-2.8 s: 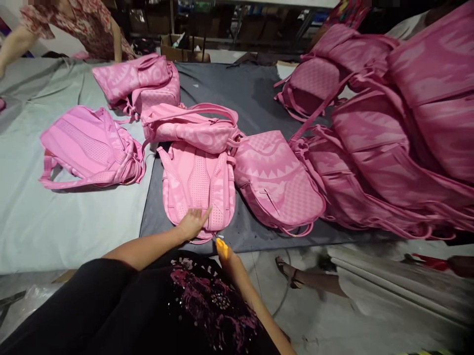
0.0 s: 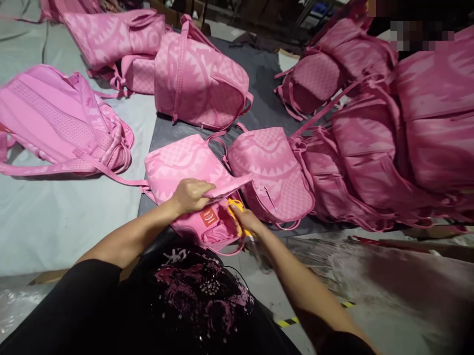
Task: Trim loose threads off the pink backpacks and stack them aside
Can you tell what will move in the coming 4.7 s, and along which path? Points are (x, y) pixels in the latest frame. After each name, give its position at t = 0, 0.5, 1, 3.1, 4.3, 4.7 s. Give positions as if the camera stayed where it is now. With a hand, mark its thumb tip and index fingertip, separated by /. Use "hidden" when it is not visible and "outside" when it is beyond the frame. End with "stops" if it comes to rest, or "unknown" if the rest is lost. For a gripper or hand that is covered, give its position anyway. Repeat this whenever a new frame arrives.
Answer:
yellow-handled tool with metal tip: (237, 210) (232, 233) (213, 221) (246, 218) hidden (251, 186)
pink patterned backpack: (193, 189) (199, 194) (206, 189) (198, 197) (297, 160) (297, 160)
pink patterned backpack: (201, 79) (201, 79) (201, 79) (201, 79) (201, 68) (192, 117)
left hand: (204, 193)/(211, 189) (208, 182)/(211, 181) (215, 180)/(217, 180) (175, 199)/(171, 194) (227, 83)/(232, 58) unknown
right hand: (226, 210)/(227, 223) (233, 222)/(228, 230) (212, 219)/(209, 228) (235, 213)/(237, 213) unknown

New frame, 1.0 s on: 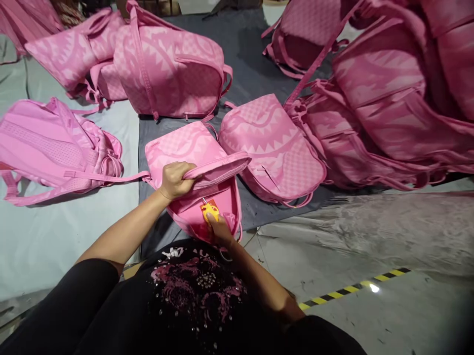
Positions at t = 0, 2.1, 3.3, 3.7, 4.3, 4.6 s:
yellow-handled tool with metal tip: (210, 212) (244, 203) hidden (242, 167) (231, 199) (215, 219)
pink patterned backpack: (194, 181) (195, 190) (292, 126) stops
pink patterned backpack: (170, 70) (170, 70) (161, 55) (166, 109) (172, 168) (174, 169)
left hand: (191, 171)/(195, 171) (167, 197)/(165, 193) (197, 61)/(194, 31) unknown
right hand: (208, 210)/(209, 220) (231, 199)/(234, 199) unknown

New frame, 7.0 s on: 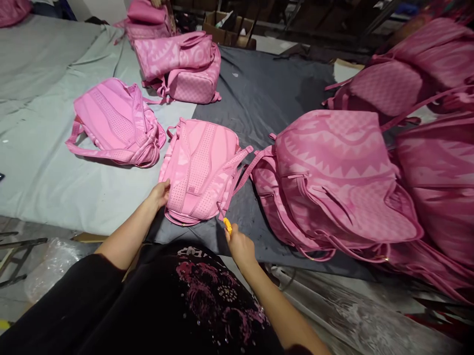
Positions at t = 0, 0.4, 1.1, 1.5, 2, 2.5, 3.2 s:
yellow-handled tool with metal tip: (227, 226) (231, 220) (216, 235) (226, 236) (249, 232) (232, 252) (241, 216)
pink patterned backpack: (201, 170) (206, 168) (206, 164) (209, 172) (223, 141) (205, 173) (208, 174)
left hand: (171, 179)/(175, 182) (176, 177)/(188, 180) (185, 179)/(194, 181) (207, 217)/(220, 199) (218, 169)/(212, 150) (194, 230)/(198, 210) (194, 217)/(202, 190)
right hand: (227, 234)/(232, 235) (228, 226)/(233, 227) (220, 248)/(224, 247) (226, 239)/(228, 241) (240, 237)/(242, 233) (233, 257)/(233, 256) (242, 212)/(241, 223)

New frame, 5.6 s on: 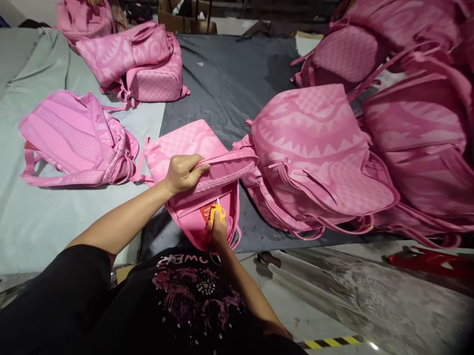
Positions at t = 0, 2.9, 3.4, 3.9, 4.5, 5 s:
yellow-handled tool with metal tip: (216, 213) (232, 194) (215, 177) (229, 174) (203, 210) (241, 164)
pink patterned backpack: (196, 180) (354, 117) stops
pink patterned backpack: (78, 138) (78, 138) (82, 145) (174, 181) (187, 191) (185, 189)
left hand: (209, 166)/(202, 170) (227, 154)/(236, 159) (136, 158)/(124, 150) (180, 218)/(173, 200) (155, 196)/(169, 205) (200, 224)/(194, 201)
right hand: (213, 212)/(209, 222) (214, 196)/(218, 187) (210, 176)/(213, 180) (223, 172)/(230, 178) (199, 193)/(209, 198) (232, 173)/(245, 179)

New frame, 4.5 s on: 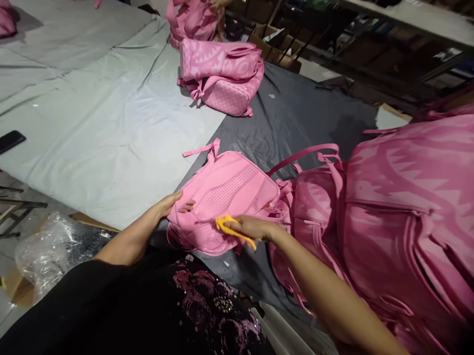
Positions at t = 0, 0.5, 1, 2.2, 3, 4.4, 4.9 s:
yellow-handled tool with metal tip: (228, 226) (288, 204) (279, 271) (225, 260) (232, 255) (223, 274) (225, 263)
pink patterned backpack: (222, 201) (222, 199) (229, 202) hidden (232, 196) (221, 187) (236, 189)
left hand: (187, 190)/(194, 204) (215, 236)/(218, 212) (216, 229)/(216, 226) unknown
right hand: (233, 209)/(238, 218) (274, 207)/(284, 220) (279, 264)/(276, 270) (224, 271)/(235, 267) (230, 261)/(238, 254) (221, 280)/(223, 279) (225, 270)/(224, 265)

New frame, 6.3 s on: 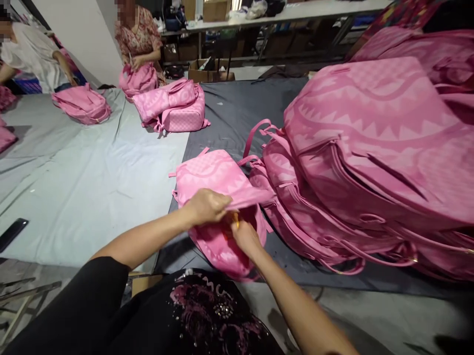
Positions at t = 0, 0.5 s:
yellow-handled tool with metal tip: (225, 258) (218, 251)
pink patterned backpack: (219, 209) (203, 200)
left hand: (223, 209)/(222, 210) (208, 183)/(207, 185)

